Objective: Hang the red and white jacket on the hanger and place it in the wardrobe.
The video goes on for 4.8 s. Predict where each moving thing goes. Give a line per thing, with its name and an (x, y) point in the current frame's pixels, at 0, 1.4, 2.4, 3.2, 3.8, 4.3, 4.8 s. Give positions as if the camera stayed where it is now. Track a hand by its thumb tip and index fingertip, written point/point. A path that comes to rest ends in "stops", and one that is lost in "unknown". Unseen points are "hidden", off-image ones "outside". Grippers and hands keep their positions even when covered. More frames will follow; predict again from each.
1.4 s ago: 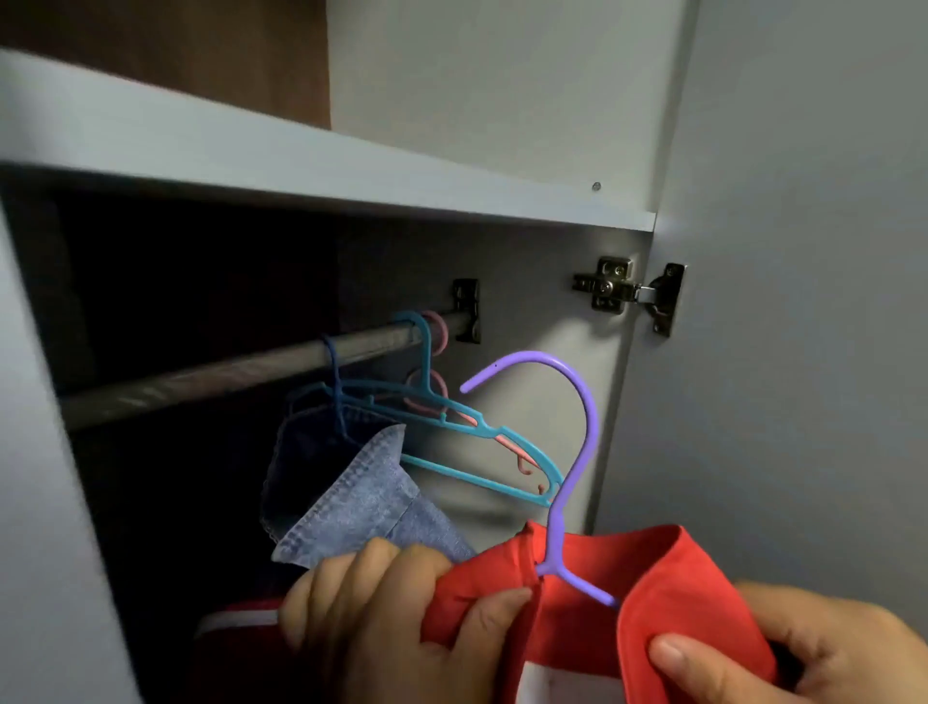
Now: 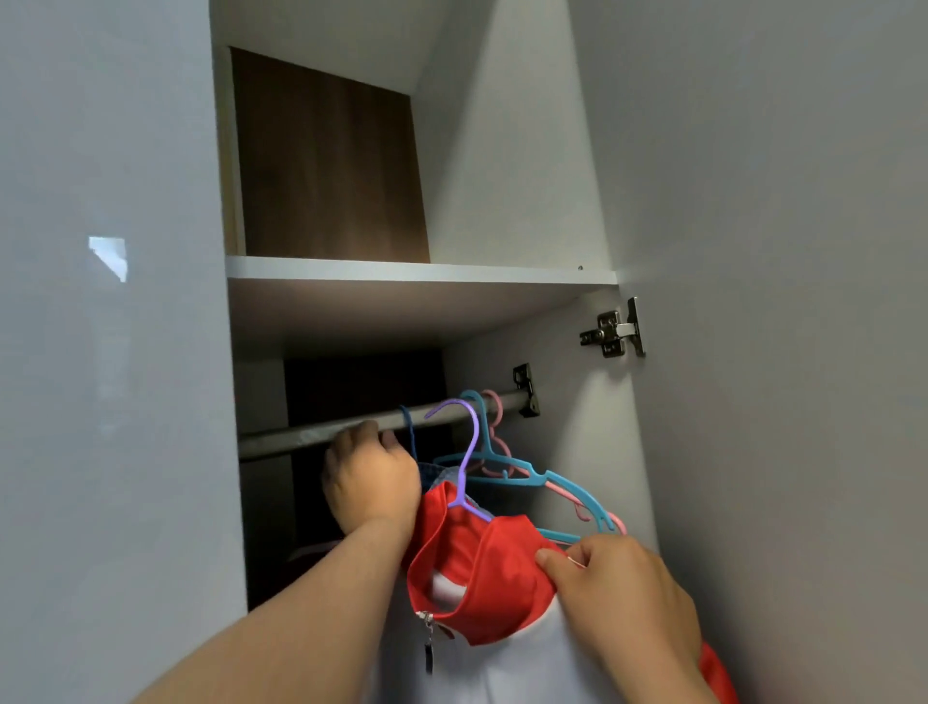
red and white jacket: (500, 639) (474, 565) (439, 585) (445, 622) (443, 627) (447, 695) (447, 695)
purple hanger: (461, 498) (451, 475) (401, 488) stops
left hand: (380, 439)/(372, 436) (413, 411)/(369, 418) (373, 408)/(372, 420) (376, 412)/(370, 421) (380, 427)/(365, 410) (429, 454)/(408, 443) (436, 655)/(445, 590)
right hand: (535, 536)/(562, 577) (516, 492)/(527, 497) (468, 533)/(483, 543) (487, 600)/(463, 580) (495, 594)/(483, 575) (529, 562)/(512, 540) (580, 686)/(563, 623)

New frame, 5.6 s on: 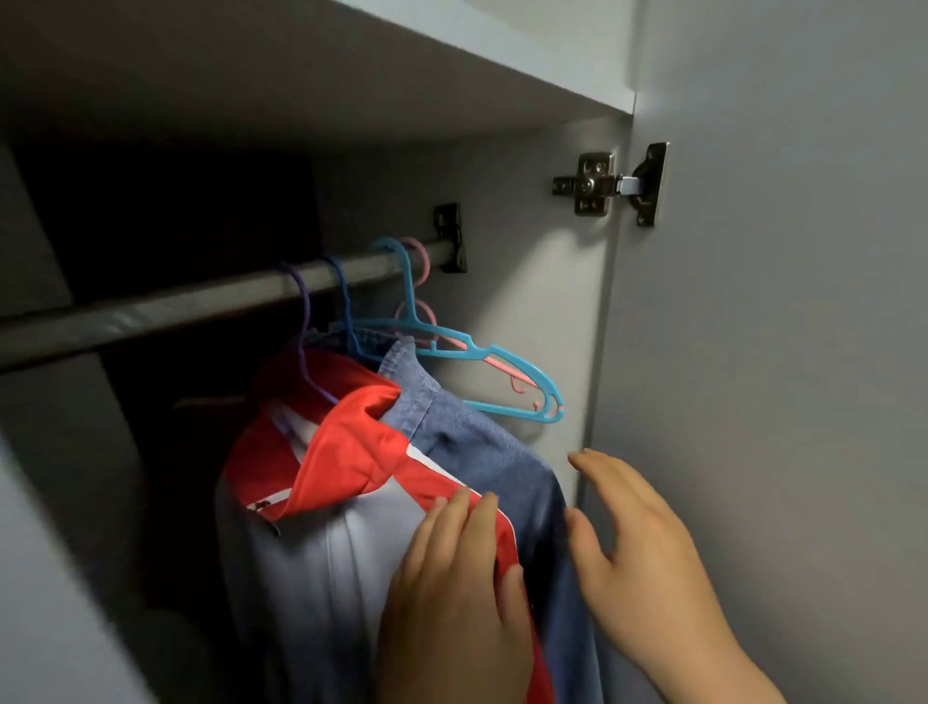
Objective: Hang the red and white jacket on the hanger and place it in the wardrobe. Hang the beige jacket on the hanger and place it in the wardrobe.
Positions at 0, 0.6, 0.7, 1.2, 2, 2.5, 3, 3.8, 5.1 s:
left hand: (517, 594)/(493, 529) (539, 627)/(521, 484) (575, 624)/(556, 479) unknown
right hand: (569, 526)/(564, 463) (701, 564)/(672, 443) (790, 561)/(748, 423) unknown

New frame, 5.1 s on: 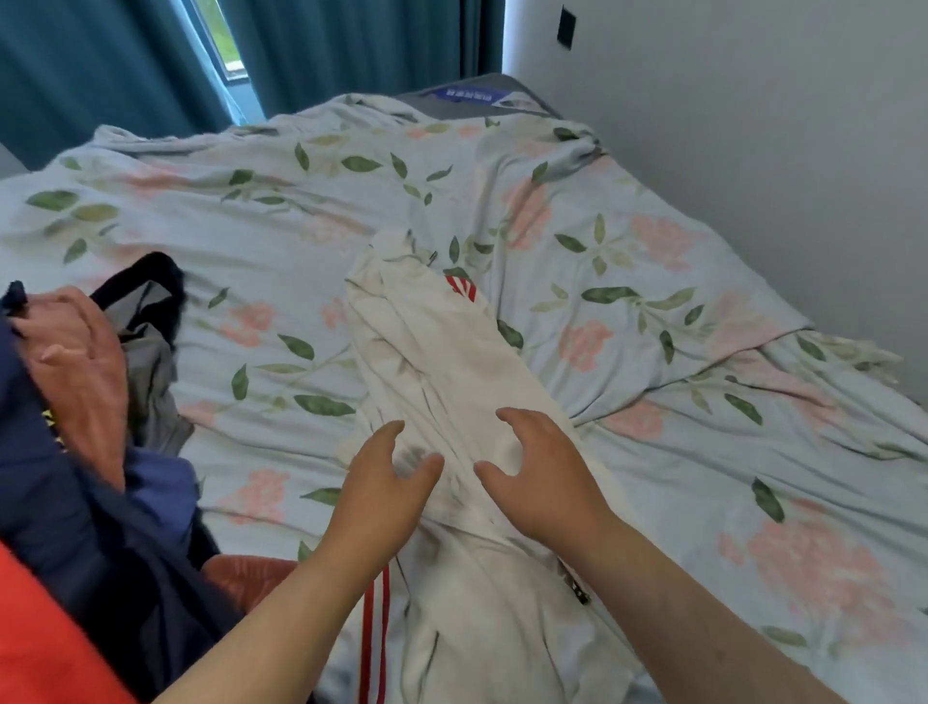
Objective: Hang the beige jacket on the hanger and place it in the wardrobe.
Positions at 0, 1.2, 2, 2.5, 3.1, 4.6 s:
beige jacket with red stripes: (464, 464) (474, 491) (499, 517) (501, 468) hidden hidden
left hand: (435, 447)/(400, 411) (441, 499)/(460, 475) (413, 487)/(426, 460) (217, 253)/(270, 211) unknown
right hand: (475, 459)/(496, 403) (482, 550)/(477, 552) (592, 442)/(573, 419) (880, 170)/(798, 214) unknown

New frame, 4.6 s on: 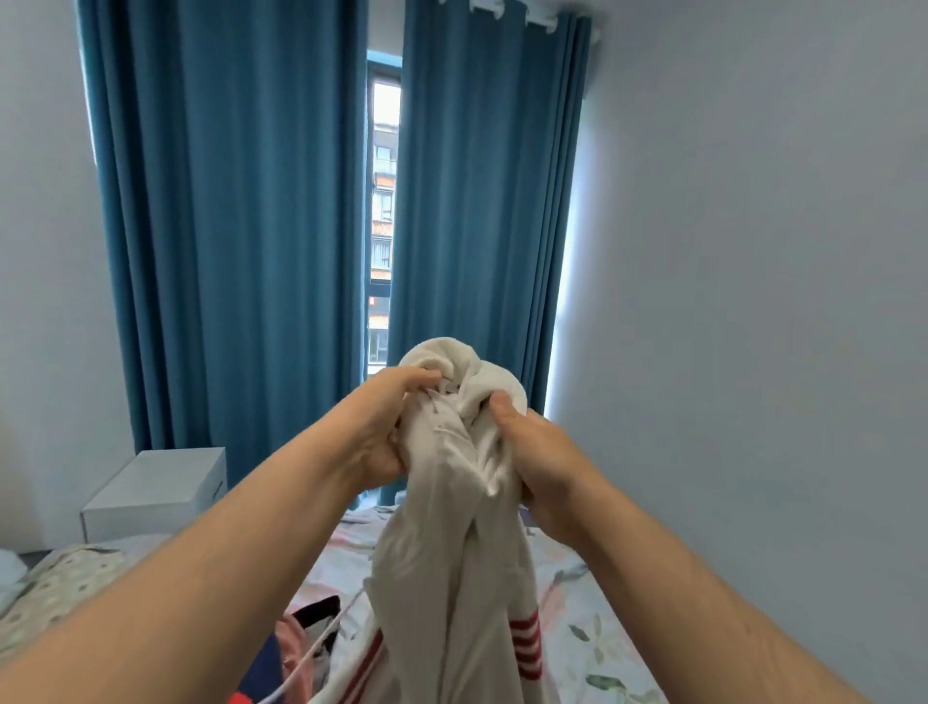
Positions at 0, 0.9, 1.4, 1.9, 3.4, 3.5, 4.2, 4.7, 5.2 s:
beige jacket with red stripes: (457, 530) (208, 667) outside hidden hidden hidden hidden hidden hidden
left hand: (441, 386)/(455, 395) (216, 547)/(238, 516) outside unknown
right hand: (483, 391)/(464, 408) (208, 450)/(218, 445) outside unknown

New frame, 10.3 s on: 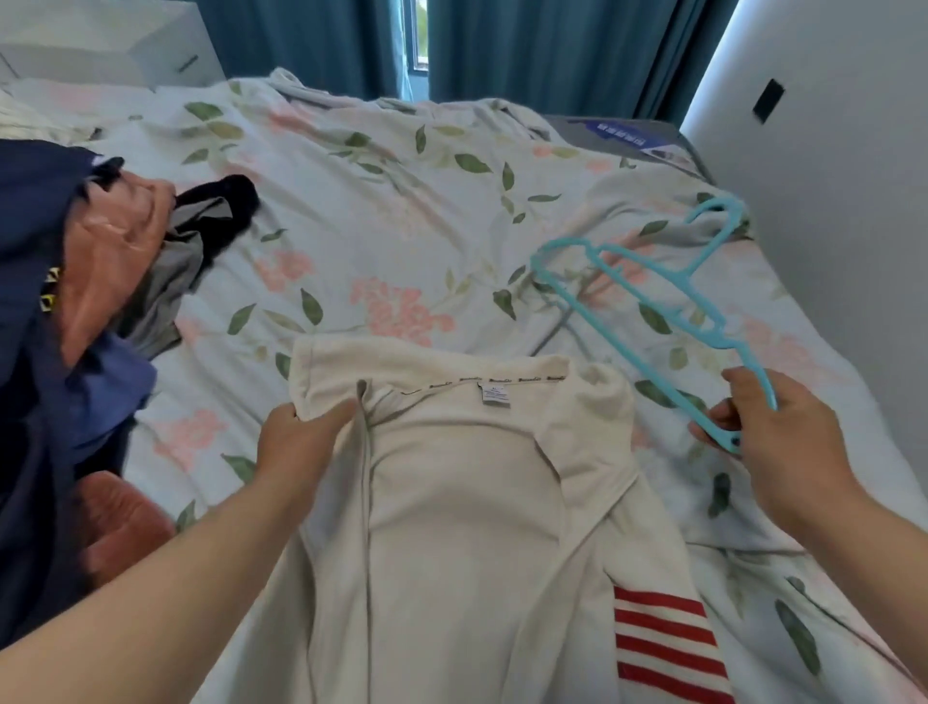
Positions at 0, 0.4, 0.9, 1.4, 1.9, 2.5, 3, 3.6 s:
beige jacket with red stripes: (464, 544) (456, 564) (439, 580) (474, 587) (487, 588) (454, 609) outside outside
light blue hanger: (655, 319) (516, 469) (466, 465) (461, 456) (473, 454) (447, 459) (433, 479) (433, 479)
left hand: (350, 405)/(334, 408) (273, 422)/(263, 429) (252, 372)/(259, 374) (453, 528)/(451, 498) (393, 532)/(405, 521) (403, 537)/(413, 499) outside outside
right hand: (740, 370)/(720, 389) (657, 474)/(639, 490) (593, 461)/(587, 478) (584, 466)/(581, 496) (632, 460)/(630, 461) (493, 466)/(483, 464) outside outside

